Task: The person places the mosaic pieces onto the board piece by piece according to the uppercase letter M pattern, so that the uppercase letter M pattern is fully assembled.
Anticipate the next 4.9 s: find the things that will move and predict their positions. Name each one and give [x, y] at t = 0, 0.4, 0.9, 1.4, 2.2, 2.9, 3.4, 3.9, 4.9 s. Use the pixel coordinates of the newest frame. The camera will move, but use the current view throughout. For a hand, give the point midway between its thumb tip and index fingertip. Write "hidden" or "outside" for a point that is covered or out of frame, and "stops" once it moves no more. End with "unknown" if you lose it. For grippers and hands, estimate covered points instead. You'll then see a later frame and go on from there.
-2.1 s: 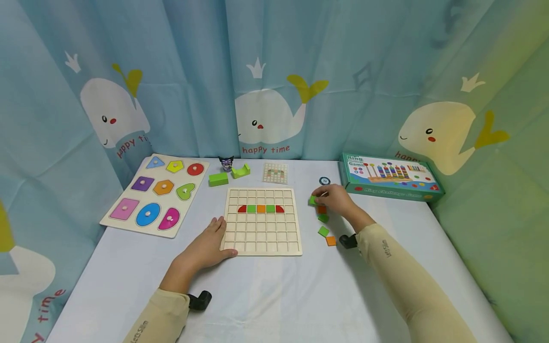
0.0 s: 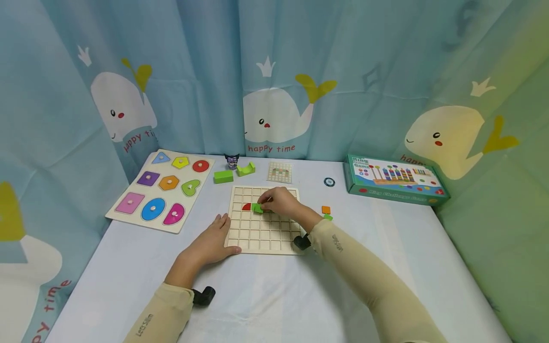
green square tile: [258, 210] [250, 213] [245, 215] stops
orange square tile: [326, 210] [326, 210] [326, 210] [326, 210] [326, 210] [326, 209] [325, 209] [319, 208] [293, 206]
right hand: [269, 206] [261, 209] [255, 213] [272, 209] [314, 206] [336, 208] [336, 209] [332, 207] [305, 204]

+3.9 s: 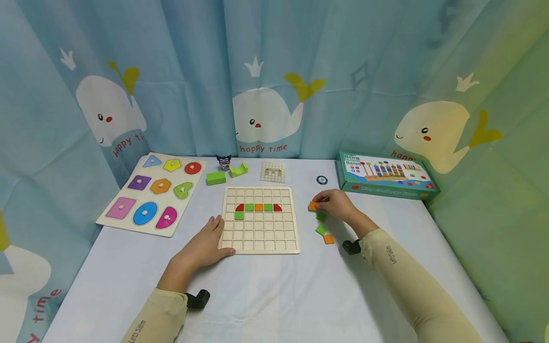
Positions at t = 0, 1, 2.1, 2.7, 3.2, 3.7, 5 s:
orange square tile: [312, 207] [286, 205] [256, 214] [245, 220] [239, 224] stops
right hand: [325, 205] [298, 203] [268, 211] [257, 217] [250, 222] [255, 219] [305, 210]

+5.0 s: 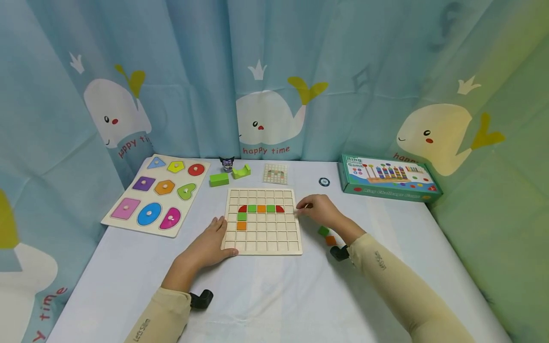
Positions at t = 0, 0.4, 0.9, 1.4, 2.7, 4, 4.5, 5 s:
green square tile: hidden hidden [323, 218] [322, 218] [295, 209] [266, 214] [261, 217] [262, 218]
right hand: [307, 211] [319, 211] [332, 216] [332, 217] [305, 207] [276, 211] [270, 214] [274, 214]

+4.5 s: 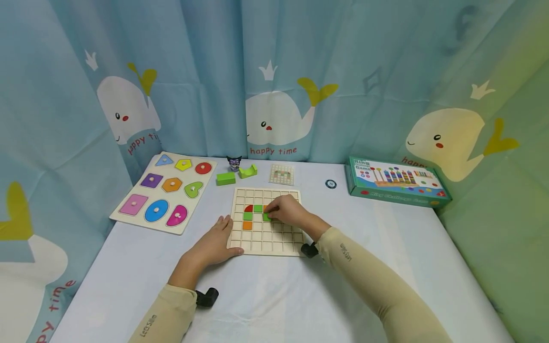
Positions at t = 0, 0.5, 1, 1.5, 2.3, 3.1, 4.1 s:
green square tile: [329, 233] [329, 233] [329, 233] [329, 233] [328, 233] [323, 228] [295, 217]
right hand: [276, 215] [281, 214] [302, 213] [322, 217] [336, 233] [333, 226] [305, 213]

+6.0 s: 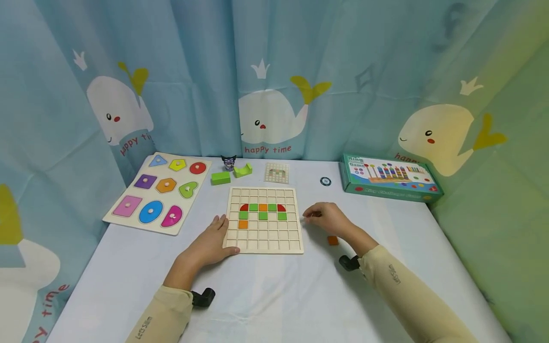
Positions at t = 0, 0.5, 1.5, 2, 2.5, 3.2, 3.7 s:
orange square tile: [333, 240] [333, 240] [332, 240] [328, 238] [316, 233] [296, 226] hidden
right hand: [315, 219] [331, 228] [339, 240] [337, 237] [326, 230] [306, 224] unknown

